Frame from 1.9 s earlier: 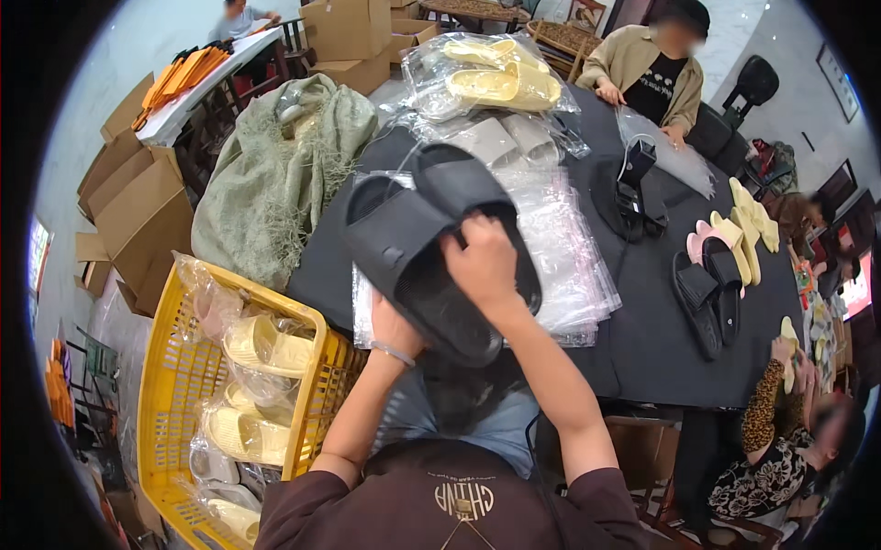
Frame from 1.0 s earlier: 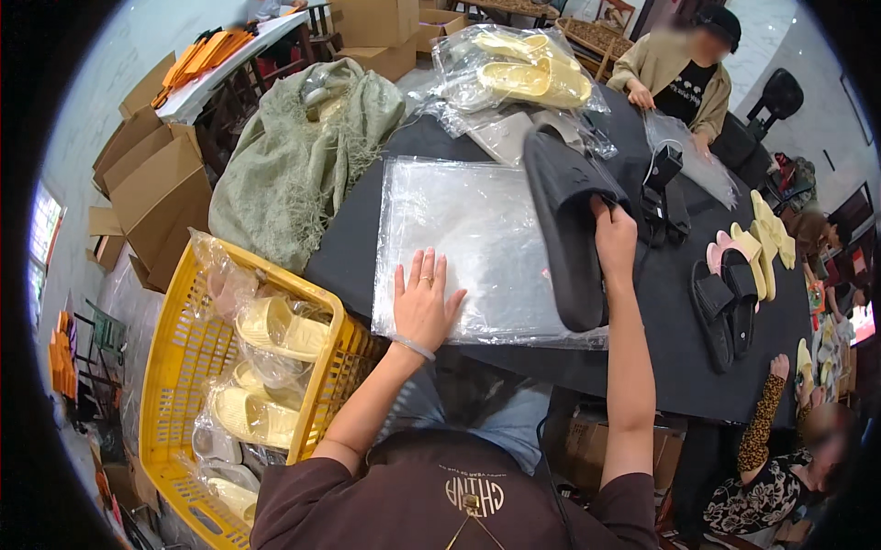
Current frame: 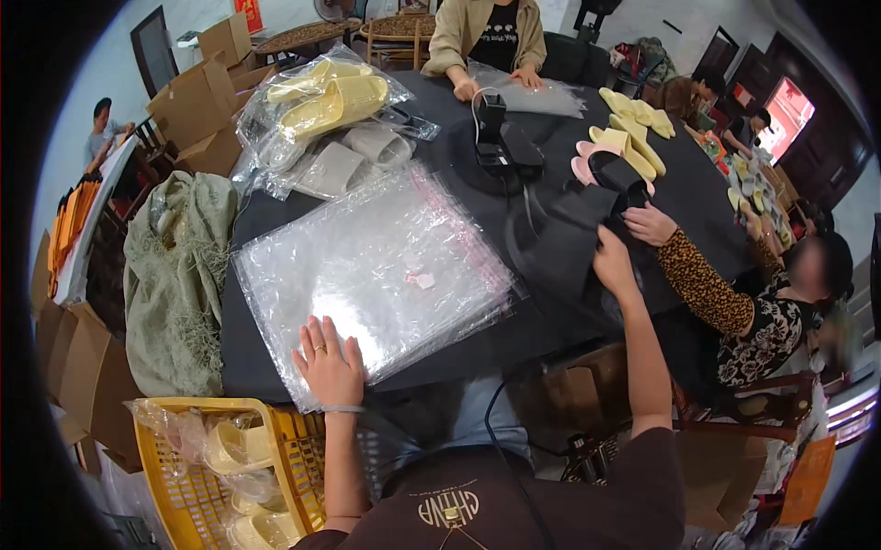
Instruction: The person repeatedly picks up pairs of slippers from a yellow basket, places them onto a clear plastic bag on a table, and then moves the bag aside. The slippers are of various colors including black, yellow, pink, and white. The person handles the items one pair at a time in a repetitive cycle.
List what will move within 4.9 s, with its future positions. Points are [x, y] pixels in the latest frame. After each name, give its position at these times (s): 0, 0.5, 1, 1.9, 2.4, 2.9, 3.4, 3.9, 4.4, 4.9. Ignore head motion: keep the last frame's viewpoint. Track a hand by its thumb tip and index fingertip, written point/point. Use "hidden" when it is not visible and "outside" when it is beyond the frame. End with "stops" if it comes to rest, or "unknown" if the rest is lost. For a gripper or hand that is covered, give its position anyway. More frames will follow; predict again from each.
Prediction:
pair of black slippers: [564, 250] [592, 244] [599, 247] stops
pair of yellow slippers: [237, 447] [237, 447] [237, 447] [237, 447] [237, 447] [236, 454] [135, 485] [195, 201] [335, 284] [335, 284]
clear plastic bag: [237, 456] [237, 456] [237, 456] [237, 456] [237, 456] [239, 464] [147, 498] [203, 221] [344, 294] [344, 294]
left hand: [348, 342]/[323, 320] [349, 344]/[322, 322] [352, 330]/[321, 315] [270, 415]/[255, 409] [208, 449]/[211, 459] [210, 464]/[208, 463] unknown
right hand: [590, 242]/[592, 233] [615, 245]/[617, 232] [604, 201]/[615, 184] [435, 296]/[420, 280] [435, 299]/[421, 284] [433, 303]/[421, 286] [434, 303]/[421, 287] [430, 302]/[418, 285] [451, 295]/[448, 278] [453, 231]/[456, 220]

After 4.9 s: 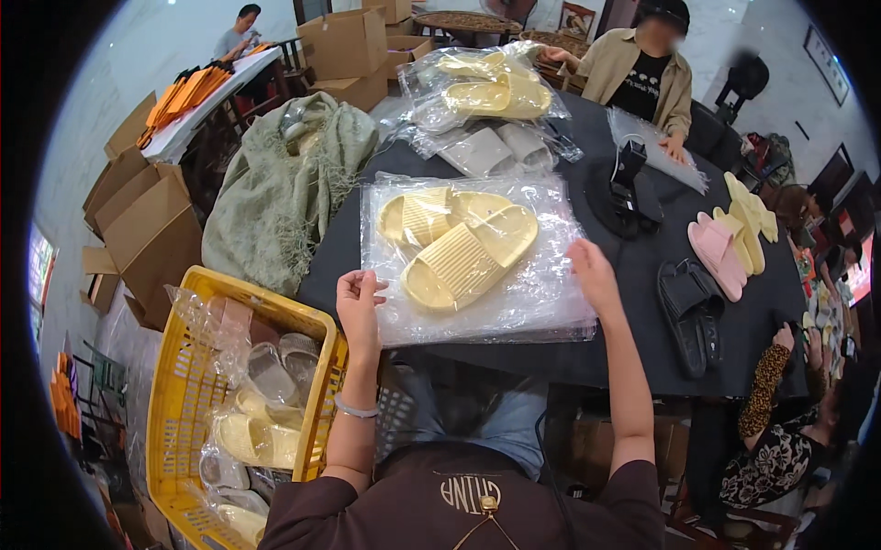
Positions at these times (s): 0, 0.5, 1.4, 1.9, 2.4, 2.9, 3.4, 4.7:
pair of yellow slippers: [458, 245] [458, 245] [458, 245] [458, 245] [458, 245] [457, 252] [450, 255] [663, 190]
left hand: [368, 271]/[367, 275] [359, 270]/[350, 264] [369, 195]/[363, 196] [374, 283]/[367, 301] [383, 303]/[370, 297] [407, 288]/[385, 262] [403, 291]/[385, 263] [404, 273]/[387, 248]
right hand: [575, 248]/[579, 240] [586, 216]/[575, 220] [564, 188]/[573, 184] [548, 248]/[537, 227] [533, 249]/[518, 231] [526, 283]/[517, 273] [504, 281]/[496, 273] [670, 181]/[661, 174]

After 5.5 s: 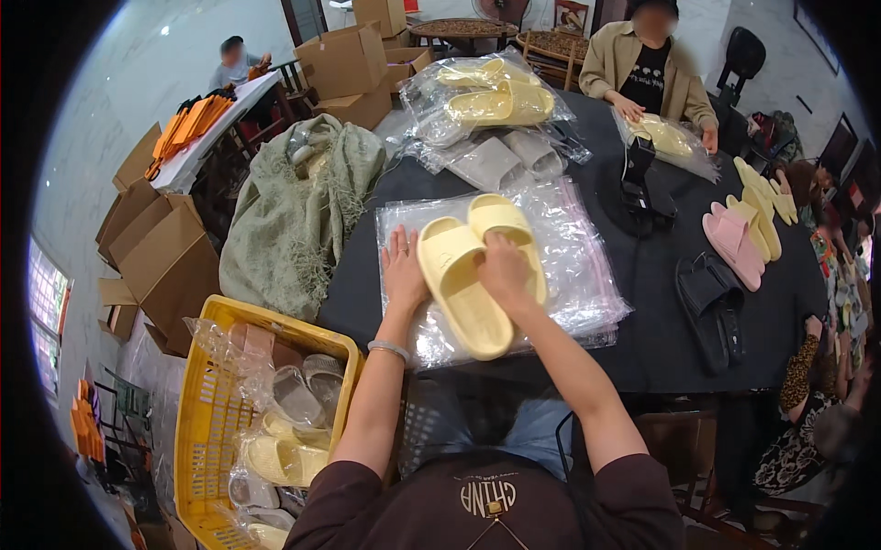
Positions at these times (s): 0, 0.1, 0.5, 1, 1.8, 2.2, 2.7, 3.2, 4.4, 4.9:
pair of yellow slippers: [482, 271] [511, 265] [530, 260] [452, 255] [552, 234] [479, 296] [571, 274] [676, 352] [722, 295] [709, 288]
left hand: [428, 256]/[413, 232] [426, 254]/[406, 231] [420, 237]/[400, 216] [415, 238]/[414, 224] [425, 238]/[413, 218] [425, 239]/[412, 218] [426, 238]/[413, 219] [422, 239]/[409, 219] [443, 233]/[430, 213] [430, 235]/[416, 217]
right hand: [482, 257]/[488, 243] [515, 249]/[522, 237] [531, 243]/[544, 232] [461, 238]/[461, 226] [556, 219]/[564, 208] [476, 287]/[485, 274] [580, 259]/[588, 252] [688, 334]/[689, 316] [739, 287]/[747, 285] [508, 240]/[505, 224]

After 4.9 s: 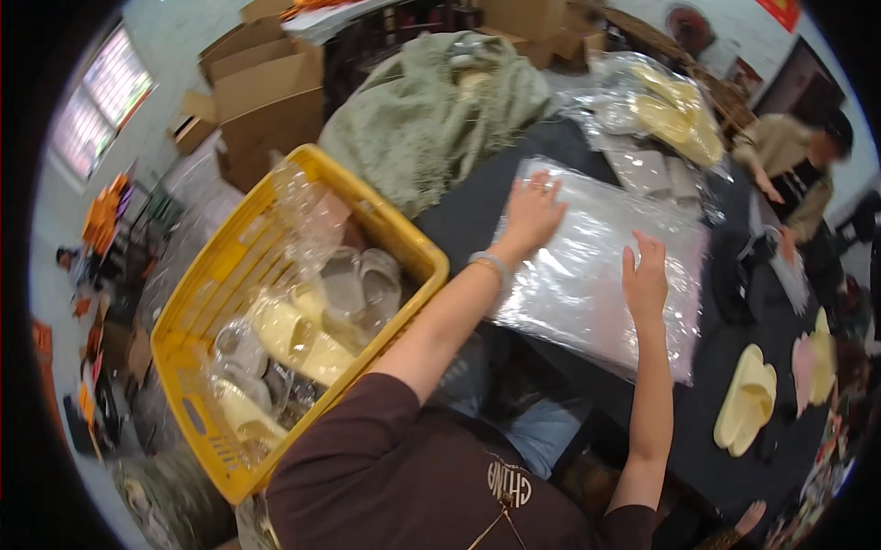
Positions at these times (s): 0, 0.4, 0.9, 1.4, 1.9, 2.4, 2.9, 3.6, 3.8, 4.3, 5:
clear plastic bag: [306, 209] [306, 209] [307, 214] [386, 50] [620, 227] [599, 251] [597, 256] [601, 249] [601, 252] [594, 253] [576, 260]
left hand: [561, 204]/[555, 180] [553, 188]/[547, 165] [290, 179]/[274, 176] outside [566, 164]/[571, 156] [537, 191]/[550, 171] [530, 185]/[533, 160] [509, 233]/[512, 227] [514, 237]/[512, 230] [501, 252]/[501, 241] [511, 181]/[514, 178]
right hand: [634, 253]/[638, 236] [615, 257]/[618, 245] [612, 260]/[615, 248] [621, 257]/[622, 246] [708, 273]/[690, 239] [692, 269]/[690, 251] [704, 274]/[698, 273] [699, 274]/[695, 271] [698, 273]/[692, 271] [699, 272]/[695, 268] [706, 299]/[686, 271]

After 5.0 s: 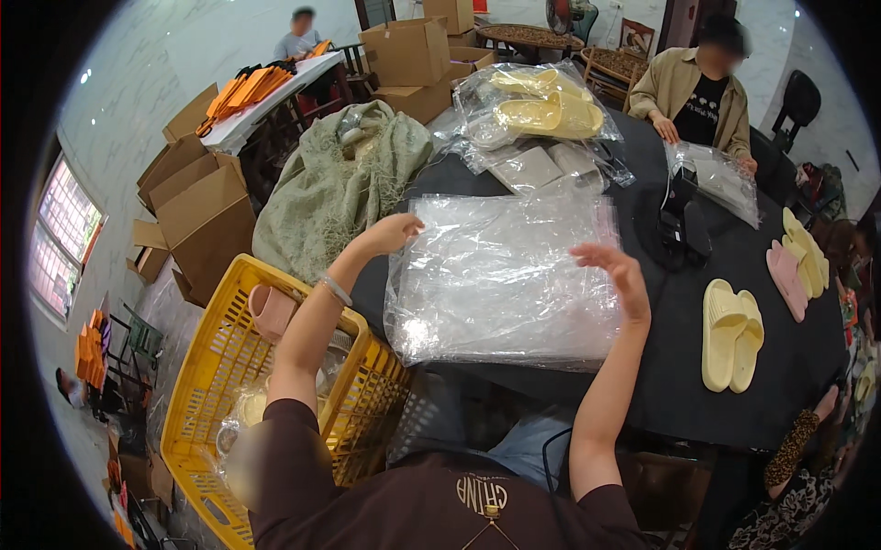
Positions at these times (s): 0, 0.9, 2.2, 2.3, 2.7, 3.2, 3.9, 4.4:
pair of pink slippers: [274, 312] [274, 312] [274, 312] [274, 312] [284, 309] [207, 245] [518, 285] [514, 285]
left hand: [411, 230]/[415, 226] [441, 222]/[440, 216] [309, 273]/[310, 281] [266, 274]/[261, 279] [264, 297]/[258, 298] [166, 201]/[169, 209] [428, 240]/[423, 239] [429, 247]/[432, 243]
right hand: [612, 264]/[587, 247] [609, 331]/[608, 321] [535, 305]/[541, 281] [536, 305]/[541, 281] [536, 305]/[540, 279] [536, 304]/[542, 281] [632, 310]/[635, 296] [528, 276]/[536, 269]

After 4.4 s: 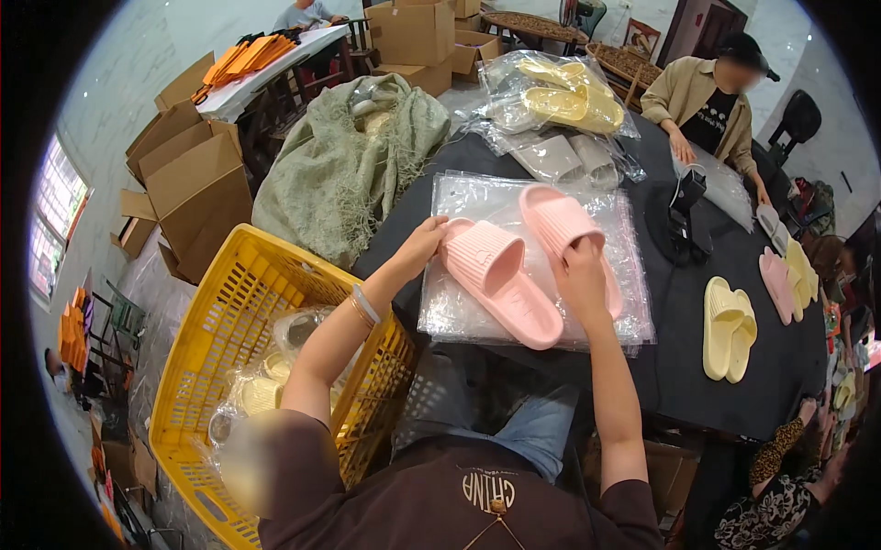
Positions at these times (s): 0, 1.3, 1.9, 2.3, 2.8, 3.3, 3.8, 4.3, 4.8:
pair of pink slippers: [534, 267] [463, 251] [601, 251] [601, 249] [600, 249] [601, 251] [599, 252] [598, 250] [474, 279]
left hand: [449, 225]/[450, 220] [451, 247]/[453, 224] [465, 233]/[456, 204] [445, 267]/[432, 261] [437, 299]/[429, 308] [433, 292]/[432, 304] [428, 328]/[421, 329] [464, 280]/[458, 255] [457, 285]/[452, 262]
right hand: [553, 258]/[559, 252] [467, 233]/[476, 234] [604, 234]/[614, 237] [603, 234]/[615, 237] [603, 234]/[617, 236] [603, 234]/[615, 239] [601, 235]/[615, 237] [601, 234]/[614, 236] [494, 276]/[502, 265]

